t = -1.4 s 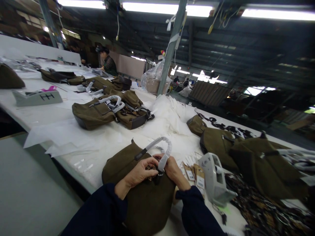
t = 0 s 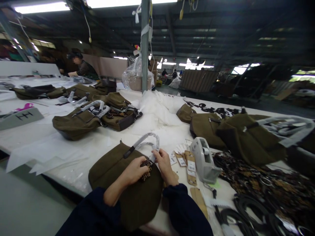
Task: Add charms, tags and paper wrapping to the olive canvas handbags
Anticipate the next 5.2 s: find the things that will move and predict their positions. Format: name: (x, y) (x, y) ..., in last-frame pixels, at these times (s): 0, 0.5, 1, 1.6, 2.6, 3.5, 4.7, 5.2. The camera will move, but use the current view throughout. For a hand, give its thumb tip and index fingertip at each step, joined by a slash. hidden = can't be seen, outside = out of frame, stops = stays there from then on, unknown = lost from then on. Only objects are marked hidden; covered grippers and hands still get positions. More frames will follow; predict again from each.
olive canvas handbag with wrapped handles: (128, 182) (125, 179) (123, 180) (122, 184) (122, 186) (121, 188) (121, 191) (121, 193)
braided brown charm with metal clasp: (147, 170) (144, 176) (146, 174) (146, 177) (144, 180) (141, 180) (141, 183) (140, 184)
thin plastic tag fastener: hidden hidden hidden hidden hidden (206, 202) (160, 180) (154, 173)
left hand: (148, 168)/(148, 169) (150, 168)/(147, 173) (151, 171)/(147, 176) (153, 173)/(148, 177) (150, 174)/(146, 176) (147, 173)/(145, 176) (148, 177)/(146, 175) (148, 178)/(145, 176)
right hand: (154, 151)/(153, 154) (170, 161)/(169, 159) (220, 224)/(219, 229) outside outside (207, 207)/(204, 206) (164, 188)/(164, 188) (158, 183)/(157, 183)

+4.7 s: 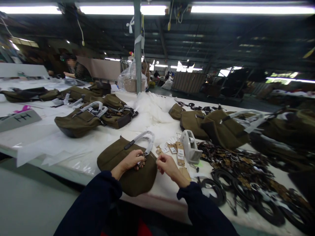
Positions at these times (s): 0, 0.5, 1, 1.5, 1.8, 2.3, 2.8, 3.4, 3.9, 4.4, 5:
braided brown charm with metal clasp: (141, 163) (140, 163) (141, 164) (146, 158) (143, 161) (145, 160) (147, 159) hidden hidden (151, 160) (154, 172)
thin plastic tag fastener: (156, 159) (151, 156) (150, 156) (148, 155) (146, 154) (148, 155) (148, 153) (153, 153) (152, 152) (148, 154) (147, 153)
left hand: (146, 158)/(144, 158) (146, 158)/(144, 158) (146, 158)/(144, 159) (145, 156)/(143, 162) (143, 156)/(144, 154) (147, 156)/(147, 156) (148, 155)/(146, 158) (155, 152)/(152, 157) (152, 149)/(151, 155) unknown
right hand: (158, 165)/(158, 164) (154, 163)/(153, 163) (153, 161)/(152, 162) (150, 158)/(150, 159) (150, 159)/(149, 159) (152, 159)/(150, 159) (151, 159)/(150, 158) (155, 157)/(152, 155) (150, 156)/(150, 156) (151, 152)/(152, 154) (147, 154)/(149, 158)

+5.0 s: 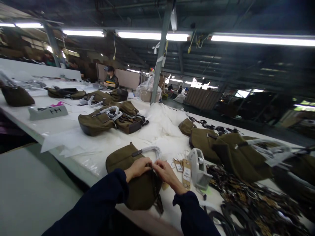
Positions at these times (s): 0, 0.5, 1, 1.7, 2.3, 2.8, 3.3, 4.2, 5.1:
thin plastic tag fastener: (152, 165) hidden hidden hidden hidden (157, 158) (159, 159) (157, 161) (158, 162)
left hand: (150, 169)/(151, 168) (153, 164)/(154, 164) (153, 165)/(154, 166) (155, 161)/(150, 166) unknown

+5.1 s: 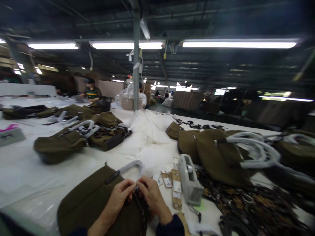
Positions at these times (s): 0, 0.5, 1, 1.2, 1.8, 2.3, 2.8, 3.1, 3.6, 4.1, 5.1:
braided brown charm with metal clasp: (142, 208) (142, 208) (142, 208) (142, 208) (140, 216) (140, 213) (120, 225) (123, 209) (109, 221) (112, 213) (108, 218)
left hand: (137, 185)/(136, 189) (148, 183)/(147, 177) (143, 184)/(140, 173) (132, 196)/(131, 188) (134, 201)/(133, 203) (135, 200)/(133, 200) (128, 194)/(126, 198) (125, 191)/(122, 195) (122, 192)/(120, 192) (119, 190)/(117, 190) (110, 206)/(109, 207)
right hand: (138, 184)/(137, 189) (140, 188)/(138, 189) (144, 185)/(145, 178) (150, 195)/(148, 190) (145, 202)/(143, 198) (144, 198)/(141, 197) (134, 194)/(134, 198) (127, 203)/(131, 205) (113, 213)/(108, 228) (115, 209)/(103, 227) (112, 214)/(111, 223)

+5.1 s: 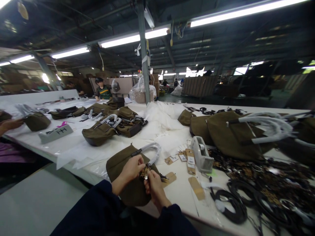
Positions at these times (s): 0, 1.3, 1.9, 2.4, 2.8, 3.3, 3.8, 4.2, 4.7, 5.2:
braided brown charm with metal clasp: (145, 172) (140, 171) (141, 175) (142, 174) (142, 172) (141, 173) (139, 170) (135, 162) (137, 170) (139, 162)
white wrapping paper sheet: hidden hidden hidden hidden hidden (165, 138) (140, 199) (129, 189) (127, 196) (128, 184)
left hand: (144, 166)/(144, 167) (144, 170)/(141, 176) (141, 171)/(140, 175) (141, 170)/(139, 175) (141, 171)/(140, 176) (141, 171)/(140, 175) (141, 165)/(139, 169) (142, 159)/(141, 163) (140, 165)/(140, 170) (143, 158)/(141, 163)
right hand: (147, 169)/(146, 176) (141, 169)/(142, 175) (143, 168)/(143, 176) (167, 146)/(168, 145) (166, 147)/(166, 146) (164, 141)/(166, 142) (145, 183)/(137, 190) (144, 168)/(139, 170) (150, 177)/(152, 179) (149, 167)/(150, 172)

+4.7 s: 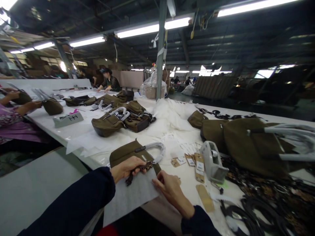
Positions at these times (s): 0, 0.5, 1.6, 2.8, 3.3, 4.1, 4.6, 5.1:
braided brown charm with metal clasp: (143, 168) (146, 161) (142, 171) hidden hidden hidden hidden hidden
white wrapping paper sheet: (131, 193) (133, 181) (132, 193) (133, 172) (126, 175) stops
left hand: (147, 164)/(146, 169) (151, 157)/(148, 162) (145, 168)/(142, 167) (131, 169)/(135, 167) (142, 175)/(147, 171) (143, 177)/(145, 176) (144, 170)/(146, 170) (144, 170)/(144, 174)
right hand: (156, 178)/(158, 180) (155, 167)/(156, 172) (151, 186)/(150, 174) (143, 168)/(142, 169) (144, 167)/(144, 167) (146, 167)/(145, 170) (147, 169)/(146, 174) (148, 182)/(145, 172)

